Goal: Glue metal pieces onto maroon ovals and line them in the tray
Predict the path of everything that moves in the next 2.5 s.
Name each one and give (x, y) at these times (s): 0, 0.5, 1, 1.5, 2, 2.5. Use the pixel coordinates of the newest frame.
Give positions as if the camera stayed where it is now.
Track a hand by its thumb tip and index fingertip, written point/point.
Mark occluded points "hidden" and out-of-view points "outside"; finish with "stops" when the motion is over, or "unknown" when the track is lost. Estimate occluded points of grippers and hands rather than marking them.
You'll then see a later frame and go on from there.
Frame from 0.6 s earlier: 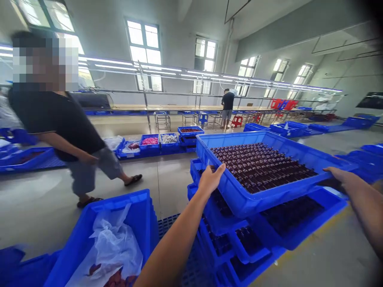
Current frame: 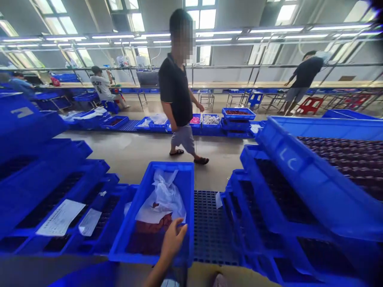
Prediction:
white plastic bag: (163, 198) (163, 198) (170, 189) (162, 193) stops
left hand: (186, 225)/(185, 221) (138, 235)/(140, 228) (155, 211)/(154, 201) (158, 221)/(157, 216) (154, 225)/(154, 218) (150, 236)/(150, 230)

